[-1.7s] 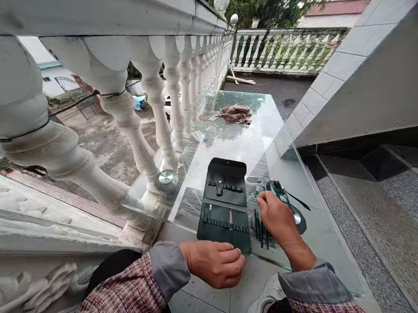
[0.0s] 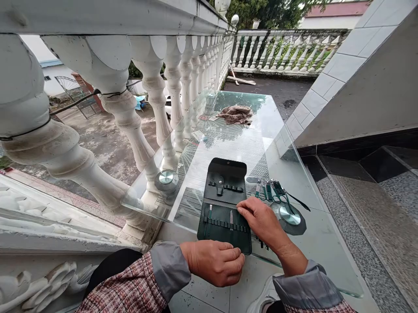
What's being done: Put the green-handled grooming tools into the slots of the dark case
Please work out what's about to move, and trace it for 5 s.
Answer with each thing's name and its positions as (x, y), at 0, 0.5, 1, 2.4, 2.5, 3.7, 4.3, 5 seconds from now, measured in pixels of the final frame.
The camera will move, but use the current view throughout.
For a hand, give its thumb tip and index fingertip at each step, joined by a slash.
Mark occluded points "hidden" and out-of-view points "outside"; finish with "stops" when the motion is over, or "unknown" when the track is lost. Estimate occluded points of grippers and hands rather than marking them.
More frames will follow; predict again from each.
left hand: (238, 277)/(237, 268) (238, 277)/(238, 268) (239, 279)/(241, 269) (242, 271)/(248, 264) (242, 271)/(248, 264) (242, 270)/(243, 262) stops
right hand: (240, 208)/(237, 212) (239, 212)/(236, 214) (258, 204)/(254, 200) (271, 220)/(269, 224) (269, 218)/(268, 224) (268, 219)/(268, 226) (268, 221)/(270, 228) (272, 212)/(275, 219)

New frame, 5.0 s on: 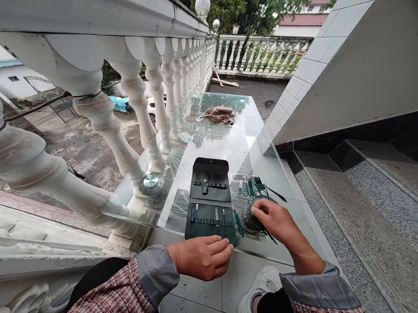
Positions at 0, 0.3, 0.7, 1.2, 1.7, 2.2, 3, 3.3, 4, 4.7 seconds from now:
slim green-handled tool: (255, 215) (251, 207) (222, 210) (203, 206) (200, 212) (197, 219) stops
left hand: (226, 266)/(227, 259) (226, 267)/(227, 259) (227, 271)/(226, 262) (225, 270)/(225, 264) (223, 271)/(223, 265) (222, 269)/(221, 266) (225, 300)/(228, 290) (212, 289)/(218, 277) (209, 278)/(211, 270) (211, 275)/(213, 268)
right hand: (253, 208)/(255, 214) (248, 203)/(247, 195) (218, 207)/(220, 197) (203, 200)/(203, 192) (201, 201)/(198, 204) (201, 210)/(196, 209) (251, 213)/(250, 213) (249, 215)/(249, 218) (215, 239)/(199, 233) (217, 235)/(201, 229)

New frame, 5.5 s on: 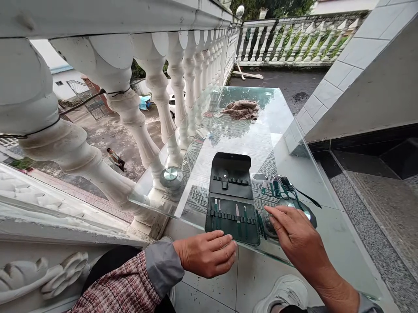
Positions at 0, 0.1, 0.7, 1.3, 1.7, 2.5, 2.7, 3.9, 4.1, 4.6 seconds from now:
flat green-handled tool: (261, 223) (261, 223) (261, 223) (263, 218) (265, 220) (266, 228) (266, 237) (249, 205) (243, 201) (242, 204)
left hand: (230, 266)/(235, 258) (230, 264)/(234, 256) (237, 269)/(244, 261) (239, 267)/(243, 260) (241, 266)/(245, 259) (235, 261)/(240, 254) (235, 261)/(239, 254) (239, 261)/(243, 254) stops
right hand: (273, 219)/(265, 206) (272, 219)/(266, 207) (264, 218)/(265, 221) (266, 218)/(265, 221) (275, 218)/(270, 223) (269, 230)/(263, 225) (265, 244)/(263, 234) (254, 192)/(255, 189) (247, 188)/(248, 187) (244, 189)/(246, 189)

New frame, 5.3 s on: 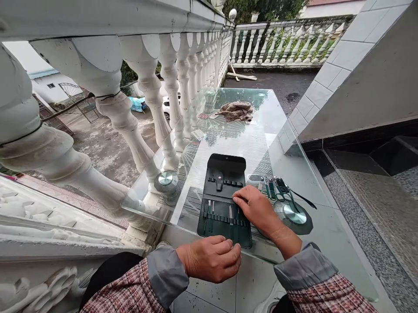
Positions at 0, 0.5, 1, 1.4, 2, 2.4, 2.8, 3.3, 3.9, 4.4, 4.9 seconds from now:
flat green-handled tool: (236, 212) (234, 219) (231, 221) stops
thin green grooming pick: hidden hidden hidden hidden (275, 225) (273, 226) (267, 230) (258, 245) (250, 254) (323, 211) (277, 210)
left hand: (235, 268)/(239, 260) (235, 268)/(239, 260) (234, 268)/(239, 260) (236, 266)/(240, 260) (236, 266)/(240, 260) (236, 265)/(240, 259) (236, 266)/(240, 260) (232, 262)/(237, 255) (228, 264)/(233, 255) (229, 261)/(235, 255) (231, 262)/(237, 253)
right hand: (236, 197)/(234, 200) (233, 207)/(232, 209) (290, 201)/(288, 199) (278, 225)/(280, 230) (278, 223)/(279, 227) (275, 221)/(272, 223) (266, 229)/(265, 219) (253, 250)/(255, 236) (264, 263)/(250, 257) (319, 217)/(322, 214) (275, 206)/(279, 202)

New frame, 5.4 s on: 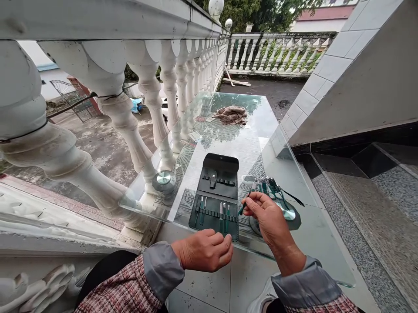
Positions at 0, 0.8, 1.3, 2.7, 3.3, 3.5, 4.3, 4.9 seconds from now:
thin green grooming pick: (244, 204) (235, 209) (236, 209) (233, 214) (234, 215) (234, 216) (233, 220) (233, 220)
right hand: (244, 198)/(247, 198) (232, 201)/(235, 201) (234, 201)/(235, 197) (237, 209)/(236, 214) (240, 204)/(232, 205) (240, 206)/(232, 206) (288, 213)/(286, 215) (269, 219)/(267, 225)

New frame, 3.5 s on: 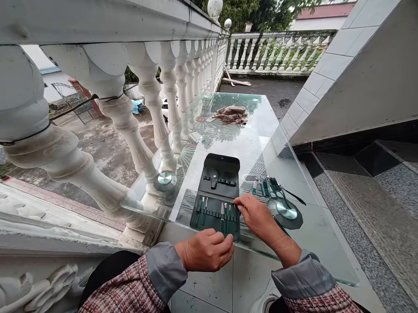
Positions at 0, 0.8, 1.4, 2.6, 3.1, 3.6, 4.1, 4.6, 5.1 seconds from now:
narrow green grooming tool: hidden hidden (270, 223) (246, 210) (221, 204) (216, 202) (214, 206) (211, 212) (212, 214)
right hand: (241, 206)/(233, 206) (289, 212)/(288, 214) (270, 219)/(269, 224) (250, 212)/(246, 213) (219, 196)/(221, 190) (216, 195)/(217, 190) (219, 192)/(216, 191) (214, 202)/(211, 203) (284, 198)/(283, 198)

